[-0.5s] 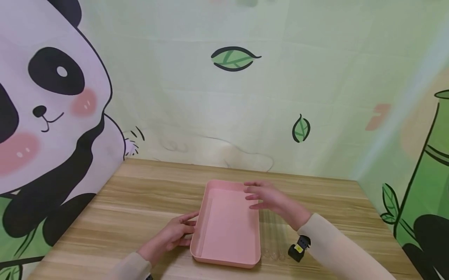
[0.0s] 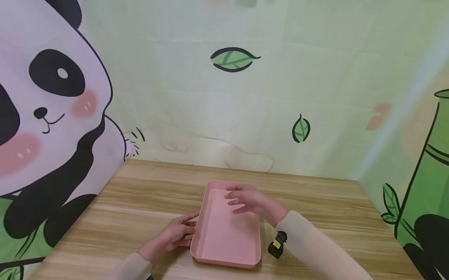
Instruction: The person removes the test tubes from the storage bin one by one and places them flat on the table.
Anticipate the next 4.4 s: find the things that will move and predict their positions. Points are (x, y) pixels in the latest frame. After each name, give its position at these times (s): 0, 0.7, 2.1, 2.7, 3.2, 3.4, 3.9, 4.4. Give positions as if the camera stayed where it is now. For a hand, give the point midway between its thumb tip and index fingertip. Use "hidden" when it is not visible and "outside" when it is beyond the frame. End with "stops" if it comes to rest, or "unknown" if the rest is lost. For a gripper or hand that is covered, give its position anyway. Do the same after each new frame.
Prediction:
clear glass test tube: (207, 222) (207, 222) (207, 222) (206, 221) (206, 221) (207, 222) (208, 219) (212, 212)
right hand: (224, 188) (213, 197) (208, 203) (207, 203) (206, 204) (207, 204) (211, 198) (214, 192)

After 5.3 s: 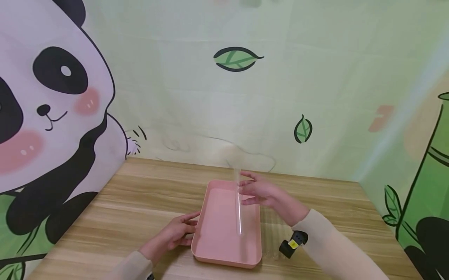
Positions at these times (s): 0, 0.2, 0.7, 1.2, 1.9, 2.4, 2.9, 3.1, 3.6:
clear glass test tube: (239, 201) (249, 202) (265, 206) (277, 210) (290, 219) (293, 225) (294, 227) stops
right hand: (236, 178) (245, 177) (260, 180) (270, 186) (283, 197) (285, 202) (285, 207) stops

